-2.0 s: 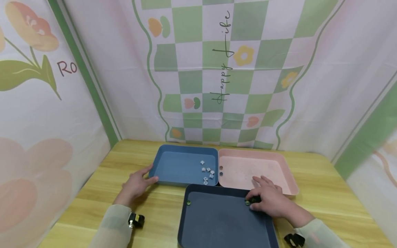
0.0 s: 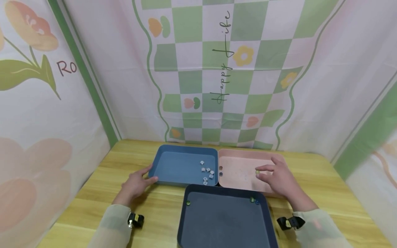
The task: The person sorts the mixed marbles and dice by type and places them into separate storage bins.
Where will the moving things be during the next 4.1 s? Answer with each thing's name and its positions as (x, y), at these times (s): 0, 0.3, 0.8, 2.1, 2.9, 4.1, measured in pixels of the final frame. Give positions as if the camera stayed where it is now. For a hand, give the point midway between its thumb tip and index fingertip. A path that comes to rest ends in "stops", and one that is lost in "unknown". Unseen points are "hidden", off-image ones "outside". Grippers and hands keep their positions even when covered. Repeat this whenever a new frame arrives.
right hand: (264, 173) (264, 171) (265, 167) (265, 178) (260, 200) (258, 204)

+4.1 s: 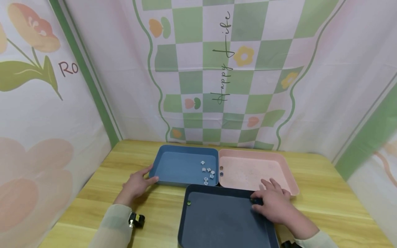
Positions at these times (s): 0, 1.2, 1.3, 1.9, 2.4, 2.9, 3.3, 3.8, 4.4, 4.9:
green glass marble: (253, 200) (252, 203) (252, 203) (252, 204) (254, 201) (257, 189) (262, 177) (263, 171) (261, 165) hidden
right hand: (259, 204) (260, 207) (260, 207) (260, 207) (260, 203) (263, 188) (268, 176) (270, 172) (267, 166) (266, 160)

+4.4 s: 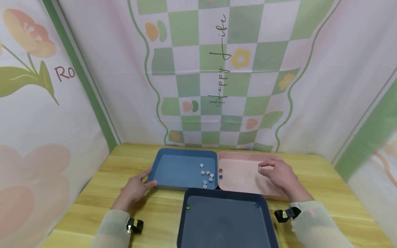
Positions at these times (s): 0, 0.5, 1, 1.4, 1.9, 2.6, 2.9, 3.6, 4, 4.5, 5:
right hand: (267, 168) (265, 162) (267, 162) (272, 159) (277, 159) (269, 182) (267, 196) (263, 208) (264, 210) stops

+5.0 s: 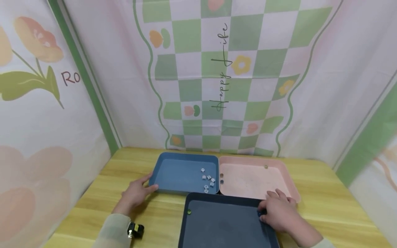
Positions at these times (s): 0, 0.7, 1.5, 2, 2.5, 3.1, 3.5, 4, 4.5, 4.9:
blue glass marble: (261, 213) (261, 213) (259, 204) (260, 182) (260, 174) (258, 173) (253, 166) stops
right hand: (268, 216) (268, 216) (266, 205) (269, 185) (268, 176) (265, 175) (264, 168) (265, 165) (261, 164) (242, 163)

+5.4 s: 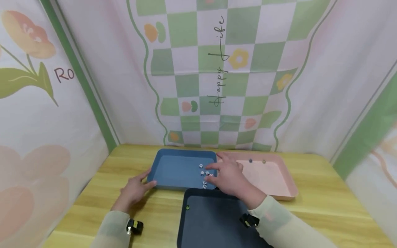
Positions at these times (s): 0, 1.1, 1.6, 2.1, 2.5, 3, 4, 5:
green glass marble: (187, 207) (187, 207) (187, 207) (188, 207) (188, 206) (193, 200) (236, 166) (254, 164)
right hand: (213, 173) (197, 205) (195, 210) (194, 210) (195, 210) (200, 202) (244, 166) (261, 164)

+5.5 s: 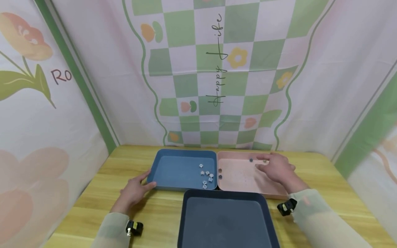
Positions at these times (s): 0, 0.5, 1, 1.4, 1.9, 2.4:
right hand: (264, 161) (263, 167) (242, 194) (211, 223) outside (240, 233)

